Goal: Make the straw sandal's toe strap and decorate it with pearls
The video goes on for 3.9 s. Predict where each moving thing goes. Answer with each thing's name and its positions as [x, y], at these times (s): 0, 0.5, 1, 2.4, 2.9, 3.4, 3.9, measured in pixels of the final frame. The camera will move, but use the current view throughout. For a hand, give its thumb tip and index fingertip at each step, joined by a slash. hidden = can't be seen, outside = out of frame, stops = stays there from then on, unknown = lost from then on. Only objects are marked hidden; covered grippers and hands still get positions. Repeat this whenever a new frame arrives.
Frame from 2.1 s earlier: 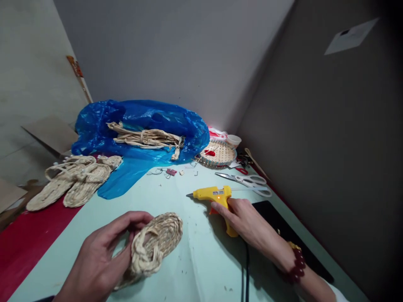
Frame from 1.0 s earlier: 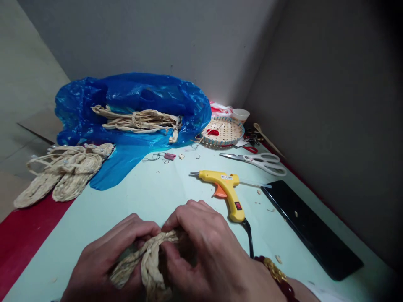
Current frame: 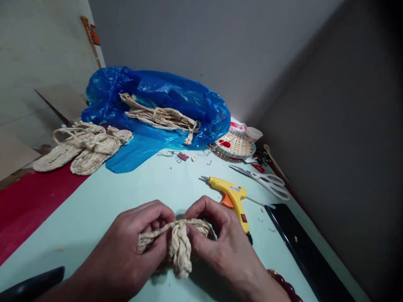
small woven straw sandal with braided strap: [174, 240] [173, 239] [169, 246] [174, 245] [177, 243] [175, 260] [150, 208]
left hand: [170, 228]/[173, 235] [163, 232]/[176, 231] [167, 239]/[174, 249] [191, 228]/[177, 234] [187, 225]/[178, 225] [180, 235]/[171, 248] [159, 185]/[155, 169]
right hand: [184, 232]/[187, 230] [188, 229]/[187, 231] [181, 241]/[185, 209] [204, 199]/[193, 197] [238, 176]/[232, 201] [214, 192]/[212, 214] [216, 188]/[217, 218]

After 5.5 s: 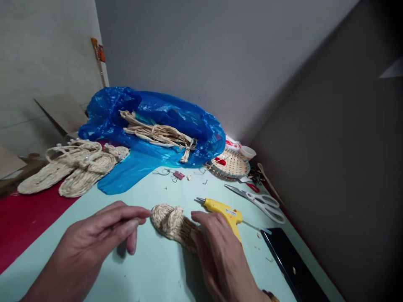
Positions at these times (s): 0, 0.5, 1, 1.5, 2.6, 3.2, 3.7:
small woven straw sandal with braided strap: [178, 227] [178, 227] [173, 230] [190, 212] [203, 203] [196, 214] [175, 221]
right hand: [201, 236]/[191, 219] [190, 244]/[180, 208] [194, 239]/[187, 227] [209, 219]/[200, 226] [208, 218]/[200, 220] [206, 229]/[195, 235] [201, 226]/[193, 223]

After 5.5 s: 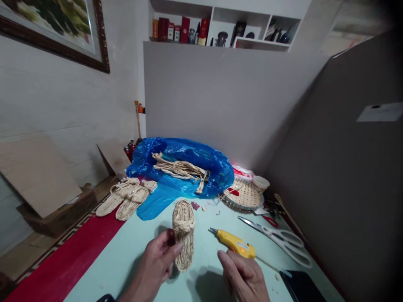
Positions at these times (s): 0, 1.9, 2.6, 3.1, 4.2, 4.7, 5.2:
small woven straw sandal with braided strap: [183, 234] [166, 238] [201, 261] [191, 254] [186, 256] [187, 257] [192, 247]
left hand: [189, 240]/[183, 242] [168, 271]/[162, 244] [202, 256]/[200, 256] [179, 226]/[174, 229] [183, 241]/[184, 247] [184, 243]/[183, 247] [187, 239]/[182, 247]
right hand: [220, 251]/[232, 291] outside [224, 236]/[220, 232] [226, 246]/[223, 252] [197, 263]/[193, 242] [198, 262]/[196, 236] [229, 236]/[224, 243]

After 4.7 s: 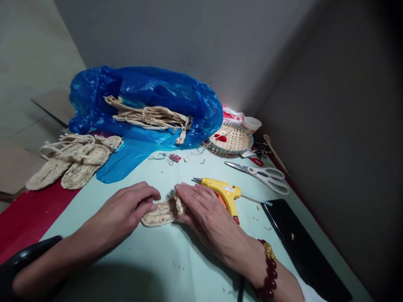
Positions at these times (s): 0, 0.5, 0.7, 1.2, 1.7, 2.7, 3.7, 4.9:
small woven straw sandal with braided strap: [166, 212] [171, 202] [174, 196] [175, 225] [169, 229] [176, 230] [175, 231] [168, 229]
left hand: [160, 200]/[162, 203] [161, 197]/[159, 204] [163, 197]/[158, 201] [153, 219]/[168, 205] [136, 218]/[155, 208] [165, 209]/[169, 195] [157, 215]/[170, 207] [169, 208]/[164, 200]
right hand: [177, 216]/[173, 191] [213, 186]/[208, 193] [188, 203]/[189, 206] [179, 222]/[182, 238] [179, 233]/[191, 246] [184, 215]/[167, 235] [178, 231]/[179, 200] [171, 223]/[175, 199]

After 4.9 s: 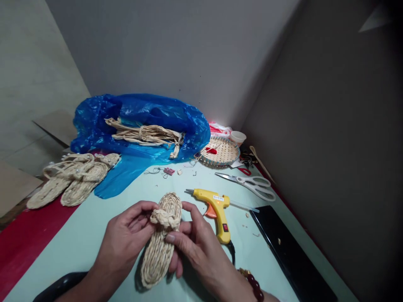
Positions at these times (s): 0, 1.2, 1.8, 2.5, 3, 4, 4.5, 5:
small woven straw sandal with braided strap: [161, 238] [170, 227] [171, 226] [168, 231] [174, 232] [177, 220] stops
left hand: [162, 218]/[158, 211] [154, 200]/[149, 187] [171, 221]/[171, 215] [170, 218]/[172, 221] [170, 227]/[160, 232] unknown
right hand: [163, 231]/[168, 210] [178, 216]/[179, 200] [179, 220]/[183, 194] [180, 223]/[181, 199] [184, 222]/[177, 200] [218, 204]/[222, 228] [196, 228]/[182, 230] [202, 218]/[187, 215]

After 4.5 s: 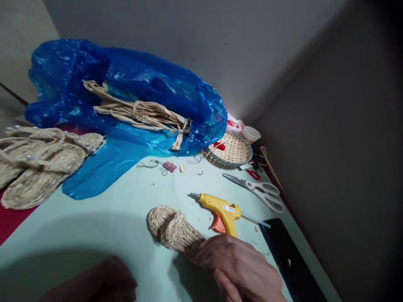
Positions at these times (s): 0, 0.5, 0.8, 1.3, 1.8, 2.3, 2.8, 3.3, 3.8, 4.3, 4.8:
small woven straw sandal with braided strap: [177, 233] [177, 233] [181, 236] [155, 263] [153, 262] [150, 258] [155, 246] [157, 248] [158, 245] [160, 244] [160, 241]
right hand: [212, 267]/[194, 273] [217, 246]/[200, 247] [209, 231]/[200, 222] [177, 263]/[172, 243] [174, 251]/[173, 259] [178, 252]/[169, 262] [174, 259]/[170, 262] [182, 258]/[174, 269] [179, 257]/[172, 267] [181, 255]/[179, 266] [171, 262]/[176, 261]

